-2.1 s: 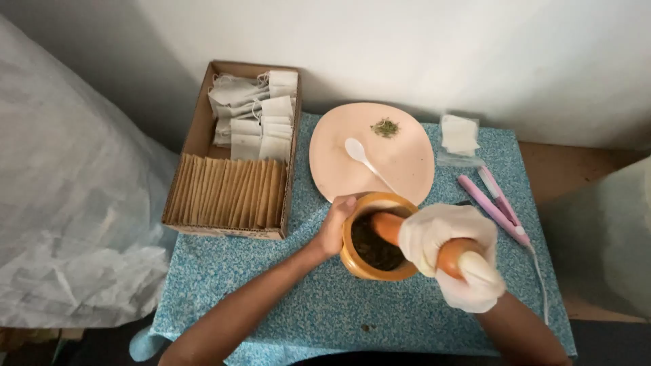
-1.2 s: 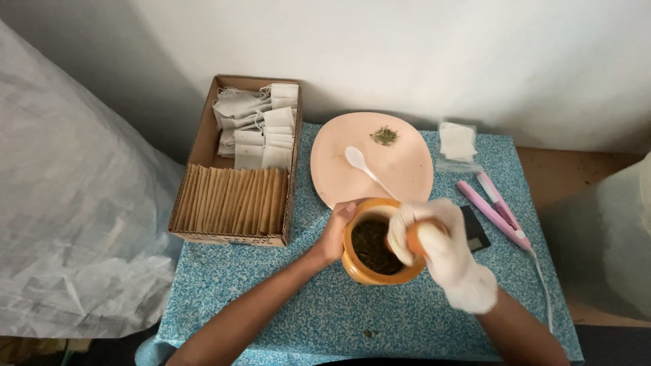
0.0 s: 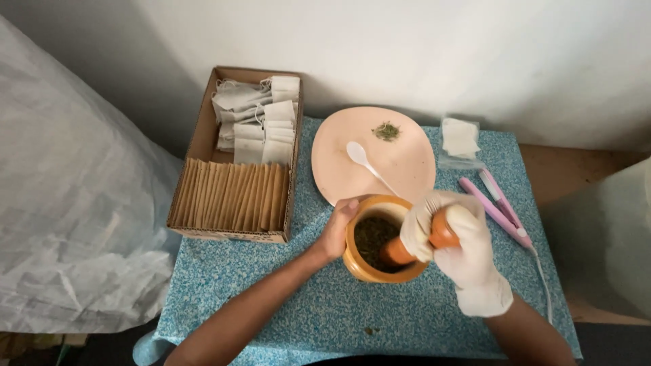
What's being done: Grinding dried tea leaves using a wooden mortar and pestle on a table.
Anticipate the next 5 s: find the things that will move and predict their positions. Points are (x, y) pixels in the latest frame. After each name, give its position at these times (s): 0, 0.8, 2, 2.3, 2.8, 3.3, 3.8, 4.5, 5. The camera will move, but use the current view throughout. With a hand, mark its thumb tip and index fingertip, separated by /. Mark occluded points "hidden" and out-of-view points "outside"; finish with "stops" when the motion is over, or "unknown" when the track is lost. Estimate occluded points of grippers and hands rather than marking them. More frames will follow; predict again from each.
right hand: (453, 207)/(421, 240) (476, 178)/(439, 215) (470, 193)/(432, 230) (472, 192)/(440, 233) (466, 222)/(426, 254) (447, 224)/(427, 260) (440, 232)/(423, 259) (477, 288)/(427, 283) (481, 292)/(420, 285)

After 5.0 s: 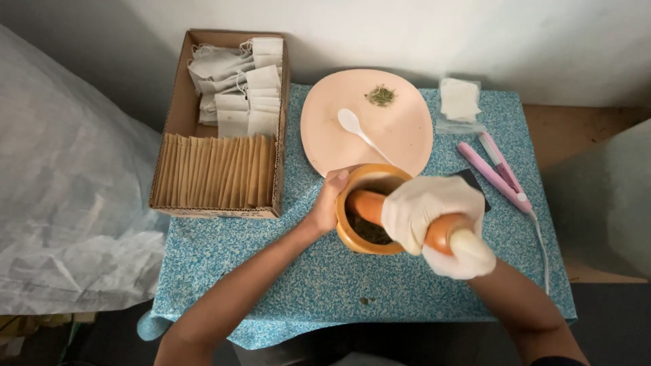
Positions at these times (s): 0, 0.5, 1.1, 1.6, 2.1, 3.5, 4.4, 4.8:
wooden pestle: (405, 220) (401, 220) (398, 216) (417, 223) (422, 212) (405, 205) (400, 202) (398, 207)
right hand: (473, 263)/(410, 256) (422, 265)/(418, 254) (478, 243)/(410, 244) (470, 227)/(423, 246) (470, 187)/(437, 224) (457, 187)/(420, 222) (433, 213)/(409, 236) (416, 224)/(399, 242)

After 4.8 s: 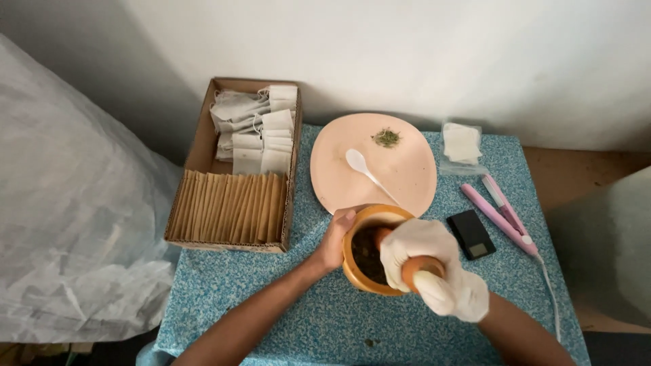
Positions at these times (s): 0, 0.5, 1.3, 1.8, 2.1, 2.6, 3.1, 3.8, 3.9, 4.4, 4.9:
wooden pestle: (402, 255) (410, 249) (407, 264) (412, 268) (414, 270) (402, 260) (406, 260) (408, 262) (409, 261) (410, 261) (416, 263)
right hand: (418, 275)/(404, 288) (409, 247)/(416, 272) (430, 269)/(409, 290) (445, 274)/(419, 291) (445, 281)/(419, 293) (434, 270)/(411, 289) (440, 270)/(412, 295) (428, 304)/(402, 305) (444, 303)/(409, 302) (408, 280)/(398, 295) (427, 256)/(413, 278)

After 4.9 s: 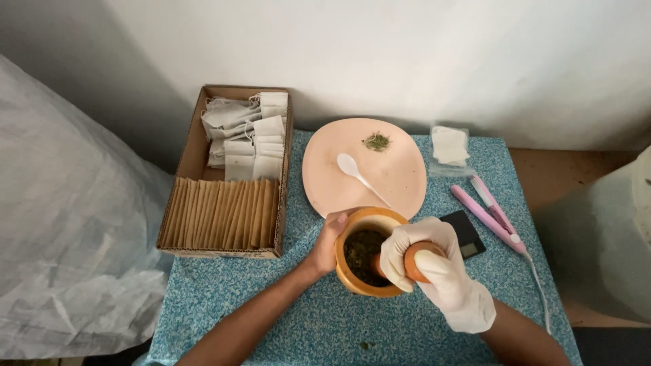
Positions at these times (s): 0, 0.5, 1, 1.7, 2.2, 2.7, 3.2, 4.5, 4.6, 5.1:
wooden pestle: (404, 263) (403, 256) (392, 262) (406, 240) (395, 252) (398, 244) (396, 259) (390, 268) (392, 266) (400, 268)
left hand: (347, 214)/(381, 214) (348, 214)/(381, 214) (348, 214)/(381, 217) (353, 210)/(383, 209) (354, 211)/(382, 207) (356, 211)/(382, 211) (348, 215)/(381, 214) (362, 204)/(382, 205) (357, 211)/(383, 205) (365, 243)/(396, 209)
right hand: (414, 256)/(402, 279) (441, 233)/(415, 257) (431, 280)/(395, 291) (415, 208)/(408, 241) (412, 240)/(393, 262) (442, 199)/(418, 233) (443, 251)/(408, 270) (423, 269)/(393, 284) (422, 266)/(394, 280) (403, 250)/(407, 274)

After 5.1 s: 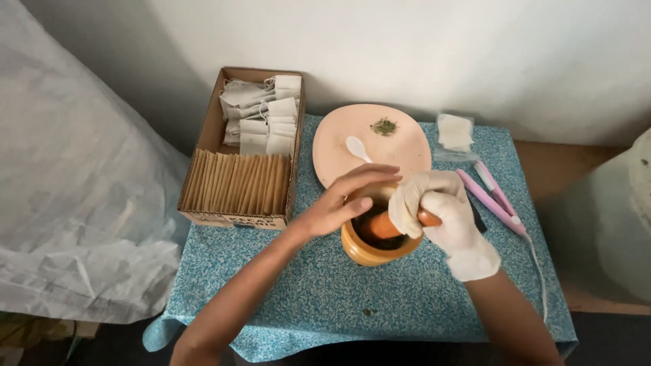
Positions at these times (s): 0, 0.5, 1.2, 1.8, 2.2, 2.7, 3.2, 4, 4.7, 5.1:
wooden pestle: (404, 221) (402, 205) (405, 205) (399, 208) (404, 209) (408, 212) (404, 208) (404, 222) (410, 210) (398, 212)
left hand: (373, 201)/(402, 174) (373, 265)/(387, 194) (368, 262)/(374, 182) (367, 258)/(373, 184) (368, 254)/(370, 183) (369, 255)/(372, 185) (369, 255)/(372, 184) (368, 256)/(372, 185) stops
right hand: (408, 204)/(410, 226) (424, 153)/(412, 183) (415, 173)/(429, 215) (411, 182)/(419, 226) (410, 194)/(427, 234) (413, 209)/(434, 237) (454, 220)/(413, 251) (385, 217)/(397, 254) (457, 160)/(435, 206) (453, 182)/(416, 221)

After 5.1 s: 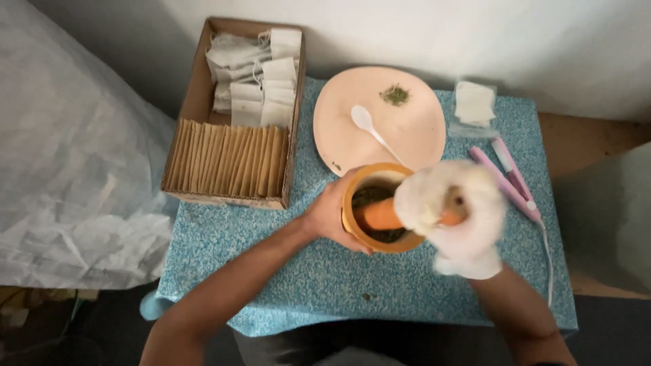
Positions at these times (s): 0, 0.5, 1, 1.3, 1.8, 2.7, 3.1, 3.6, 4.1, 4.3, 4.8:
wooden pestle: (412, 212) (415, 216) (408, 215) (410, 214) (406, 217) (419, 224) (415, 223) (409, 221) (424, 207) (424, 205) (425, 215)
right hand: (485, 184)/(432, 223) (452, 209)/(421, 243) (409, 222)/(403, 230) (416, 208)/(418, 248) (404, 223)/(413, 251) (409, 242)/(415, 268) (395, 228)/(409, 261) (394, 204)/(401, 253) (457, 153)/(442, 199) (460, 160)/(442, 200) (468, 167)/(456, 218)

